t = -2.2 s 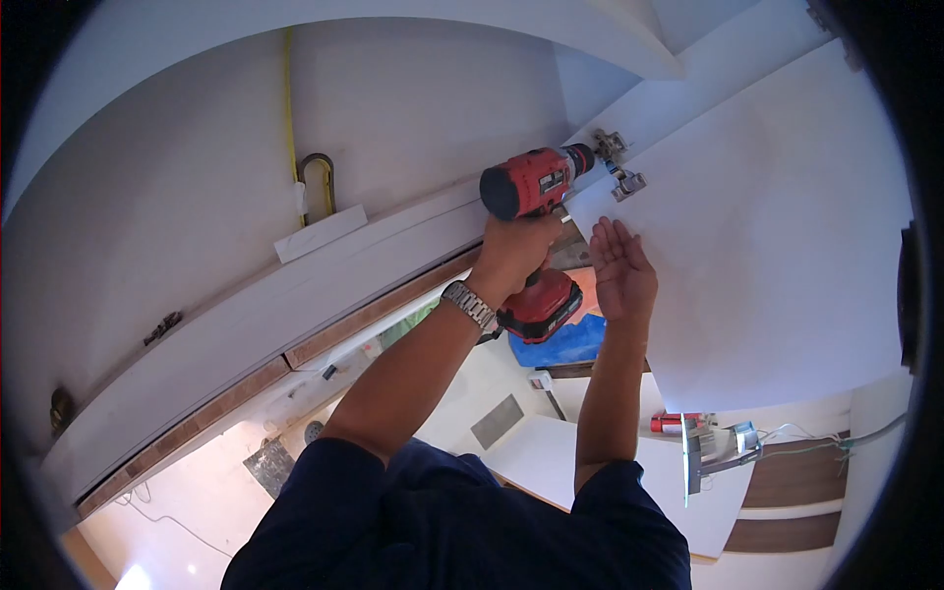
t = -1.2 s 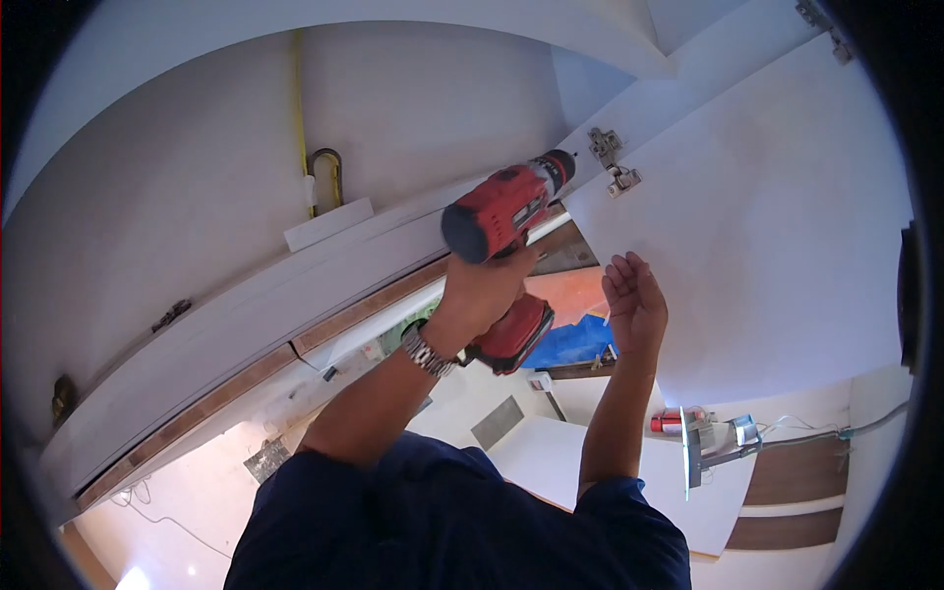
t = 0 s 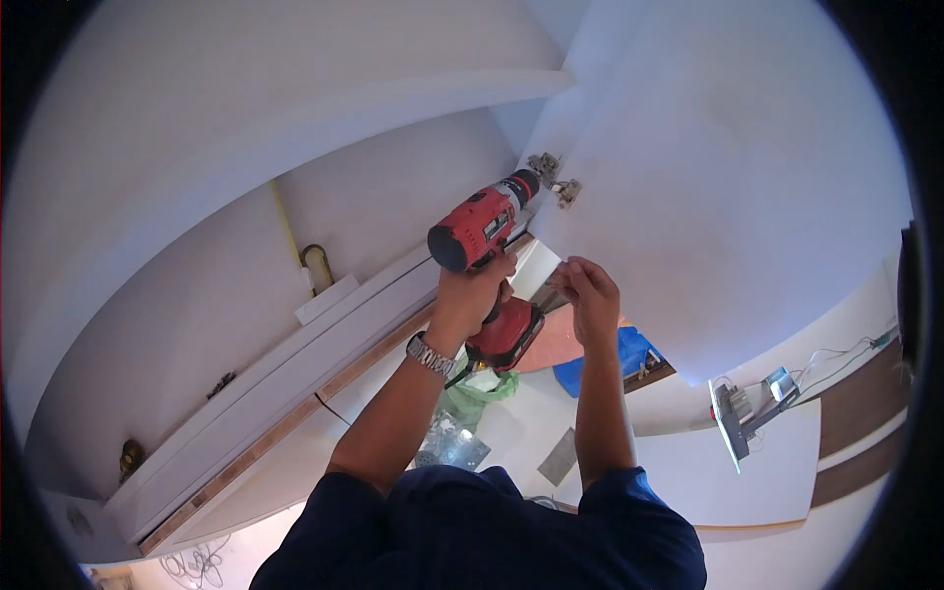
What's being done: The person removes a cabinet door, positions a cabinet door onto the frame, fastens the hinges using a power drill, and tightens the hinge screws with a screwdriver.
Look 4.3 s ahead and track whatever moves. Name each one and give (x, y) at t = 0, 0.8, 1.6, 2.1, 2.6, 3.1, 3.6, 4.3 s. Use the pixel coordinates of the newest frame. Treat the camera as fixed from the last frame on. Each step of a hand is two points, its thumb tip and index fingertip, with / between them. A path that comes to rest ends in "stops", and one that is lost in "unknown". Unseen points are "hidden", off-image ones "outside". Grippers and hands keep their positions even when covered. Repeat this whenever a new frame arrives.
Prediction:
red cordless drill: (484, 251) (494, 229) (494, 229) (490, 233) (490, 239) (485, 234) stops
left hand: (512, 258)/(506, 263) (519, 235)/(515, 237) (519, 232)/(515, 237) (515, 235)/(511, 241) (514, 242)/(512, 244) (510, 235)/(507, 239) (510, 233)/(508, 236) (509, 232)/(504, 231)
right hand: (575, 265)/(569, 260) (617, 294)/(611, 288) (623, 284)/(621, 274) (618, 282)/(616, 270) (582, 236)/(577, 226) (582, 178)/(586, 174) stops

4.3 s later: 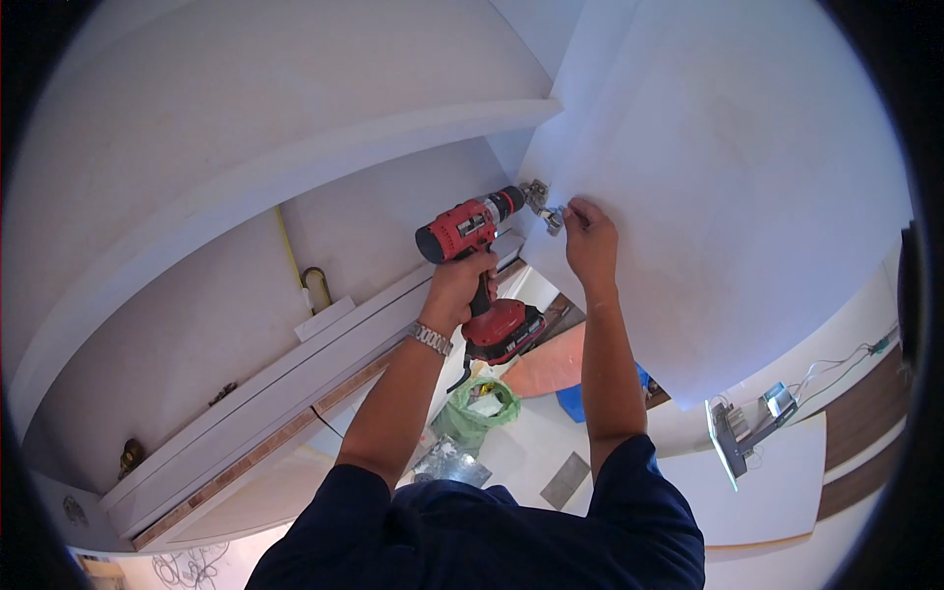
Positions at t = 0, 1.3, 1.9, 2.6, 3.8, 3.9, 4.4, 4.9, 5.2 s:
red cordless drill: (470, 255) (451, 272) (465, 229) (458, 90) outside outside outside outside outside
left hand: (496, 257)/(491, 256) (477, 277)/(477, 275) (498, 224)/(497, 227) (501, 105)/(505, 94) outside outside outside stops
right hand: (568, 210)/(573, 204) (531, 183)/(525, 179) (586, 110)/(574, 108) outside (506, 84)/(497, 75) (502, 88)/(495, 80) (500, 91)/(489, 95) (509, 85)/(495, 97) (510, 83)/(494, 97)

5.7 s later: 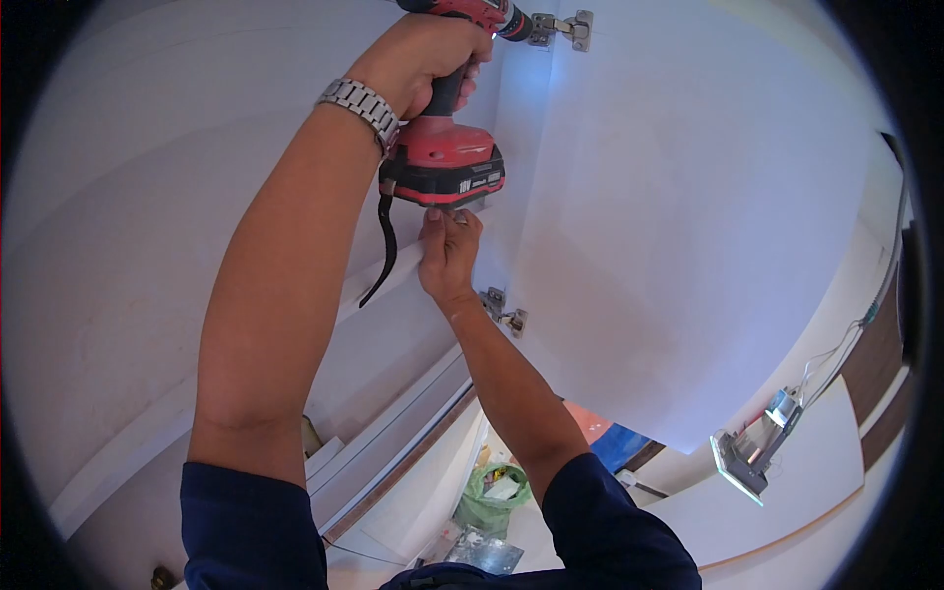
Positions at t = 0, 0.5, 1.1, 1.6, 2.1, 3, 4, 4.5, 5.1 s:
red cordless drill: (454, 47) (458, 44) (460, 44) (438, 28) (464, 25) (464, 26) (460, 27) stops
left hand: (495, 54)/(484, 61) (497, 54)/(488, 57) (497, 54)/(488, 57) (477, 32)/(469, 37) (499, 29)/(492, 29) (498, 30)/(493, 31) (492, 31)/(488, 32) stops

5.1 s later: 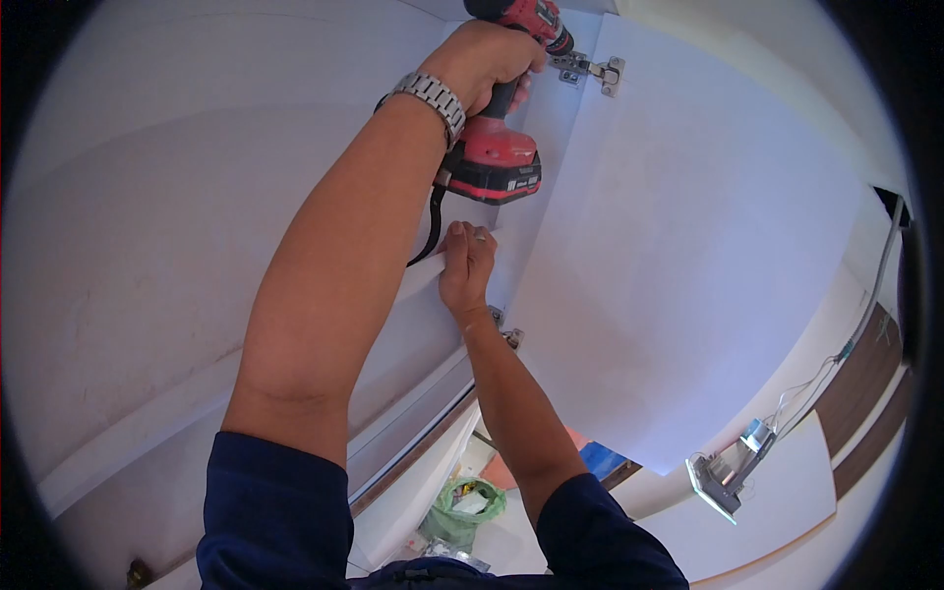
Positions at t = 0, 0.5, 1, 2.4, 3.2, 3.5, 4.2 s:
red cordless drill: (510, 59) (513, 61) (510, 66) (325, 419) outside outside outside
left hand: (544, 67)/(536, 72) (546, 72)/(538, 74) (541, 73)/(534, 79) (392, 460)/(381, 411) outside outside outside
right hand: (458, 225)/(448, 252) (455, 226)/(445, 248) (457, 226)/(444, 248) (601, 217)/(532, 197) (339, 441)/(342, 436) (381, 457)/(385, 448) (380, 450)/(377, 440)

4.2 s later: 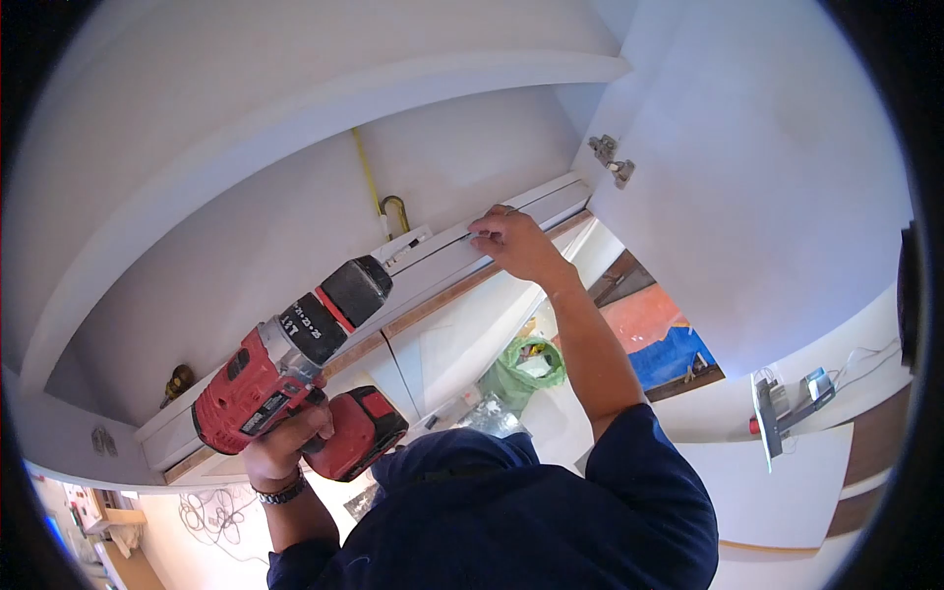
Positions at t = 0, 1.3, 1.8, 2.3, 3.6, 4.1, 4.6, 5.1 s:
red cordless drill: (289, 376) (323, 366) (373, 316) (520, 273) (509, 305) (535, 269) (486, 260) (509, 236)
left hand: (314, 414)/(311, 377) (346, 405)/(347, 370) (397, 352)/(398, 324) (538, 292)/(533, 282) (524, 326)/(519, 300) (552, 285)/(544, 265) (510, 274)/(505, 271) (533, 240)/(534, 243)
right hand: (476, 241)/(474, 232) (483, 237)/(483, 232) (488, 235)/(491, 222) (583, 218)/(591, 215) (573, 214)/(586, 206) (581, 224)/(580, 218) (572, 216)/(585, 202) (571, 216)/(583, 201)

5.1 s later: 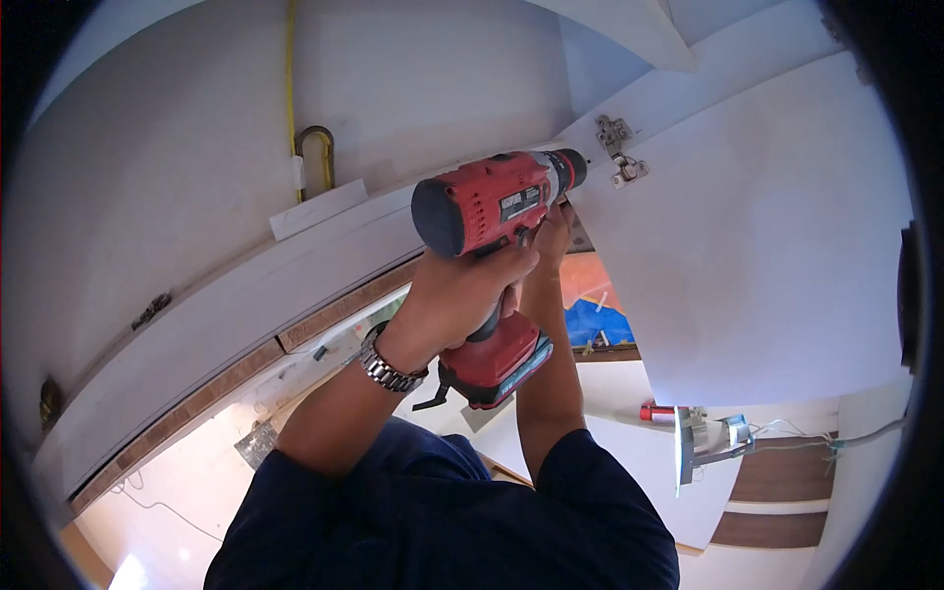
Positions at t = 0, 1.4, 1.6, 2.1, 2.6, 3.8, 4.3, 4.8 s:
red cordless drill: (494, 236) (526, 201) (532, 198) (543, 188) stops
left hand: (532, 256)/(526, 256) (565, 204)/(560, 208) (573, 203)/(570, 205) (577, 187)/(572, 192) (577, 186)/(571, 193) (571, 170)/(570, 185) (569, 190)/(563, 191) (575, 192)/(564, 192)
right hand: (545, 195)/(561, 180) (550, 196)/(556, 193) (552, 197)/(556, 194) (559, 202)/(561, 200) (564, 201)/(565, 201) (570, 204)/(564, 214) (548, 194)/(559, 193) (556, 197)/(561, 199)

